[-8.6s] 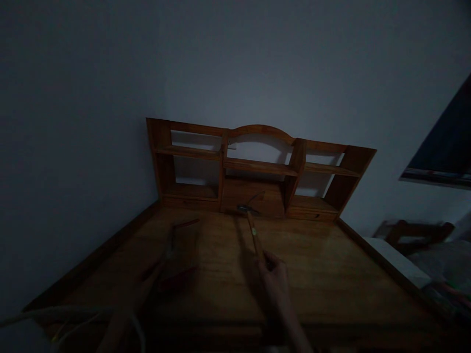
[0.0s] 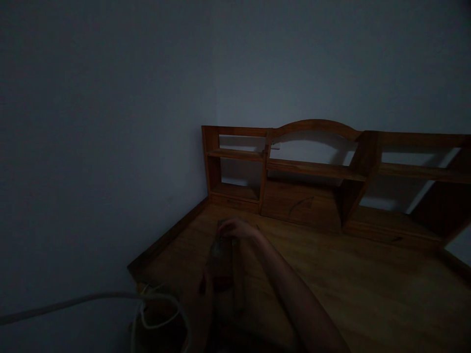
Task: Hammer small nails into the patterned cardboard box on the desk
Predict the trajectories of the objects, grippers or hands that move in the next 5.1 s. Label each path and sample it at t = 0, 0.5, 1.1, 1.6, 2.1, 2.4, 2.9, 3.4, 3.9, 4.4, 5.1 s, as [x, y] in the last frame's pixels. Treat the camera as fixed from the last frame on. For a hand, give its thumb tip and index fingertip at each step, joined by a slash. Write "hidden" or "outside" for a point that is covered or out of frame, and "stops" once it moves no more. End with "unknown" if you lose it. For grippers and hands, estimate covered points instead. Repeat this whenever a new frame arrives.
small metal nail: hidden hidden hidden hidden [229, 223] [246, 215] [254, 227] [255, 226] hidden hidden hidden
left hand: [208, 272]/[208, 273] [214, 272]/[214, 268] [215, 270]/[216, 261] stops
right hand: [224, 237]/[217, 234] [219, 236]/[218, 237] [223, 236]/[219, 237] [220, 238]/[218, 239] [220, 228]/[219, 229] [245, 216]/[247, 218] [253, 224]/[255, 224] [253, 226]/[254, 224] [253, 229]/[254, 227] [253, 226]/[255, 224] [250, 226]/[251, 226]

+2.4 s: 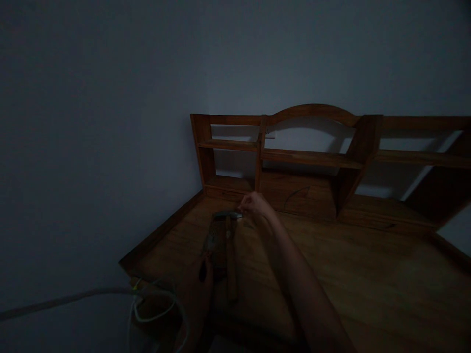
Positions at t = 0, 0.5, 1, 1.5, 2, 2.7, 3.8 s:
small metal nail: [240, 207] [249, 218] [250, 218] hidden hidden hidden hidden
right hand: [238, 208]/[240, 210] [247, 216]/[250, 215] [248, 217]/[249, 215] [247, 220]/[249, 218] [248, 217]/[250, 216] [245, 218]/[246, 217] [216, 233]/[210, 233]

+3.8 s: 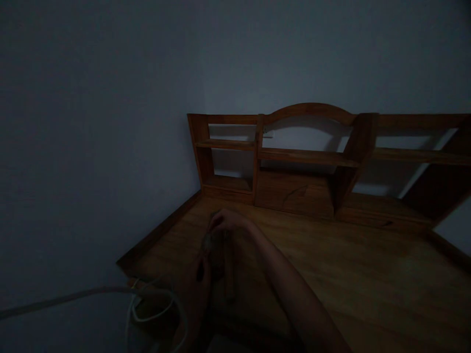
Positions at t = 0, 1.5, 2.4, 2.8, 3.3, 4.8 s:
right hand: [214, 232]/[209, 232] [214, 227]/[211, 225] [237, 219]/[235, 218] [220, 235]/[212, 231] unknown

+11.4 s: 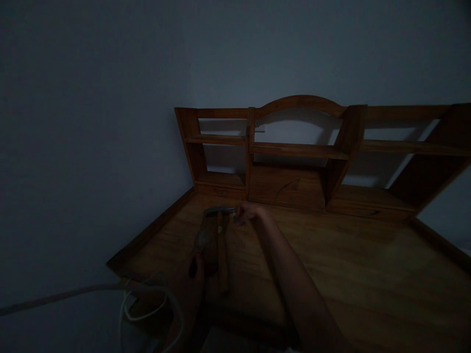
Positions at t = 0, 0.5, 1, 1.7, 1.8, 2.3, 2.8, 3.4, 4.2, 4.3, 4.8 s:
right hand: [241, 225]/[239, 218] [250, 226]/[249, 220] unknown

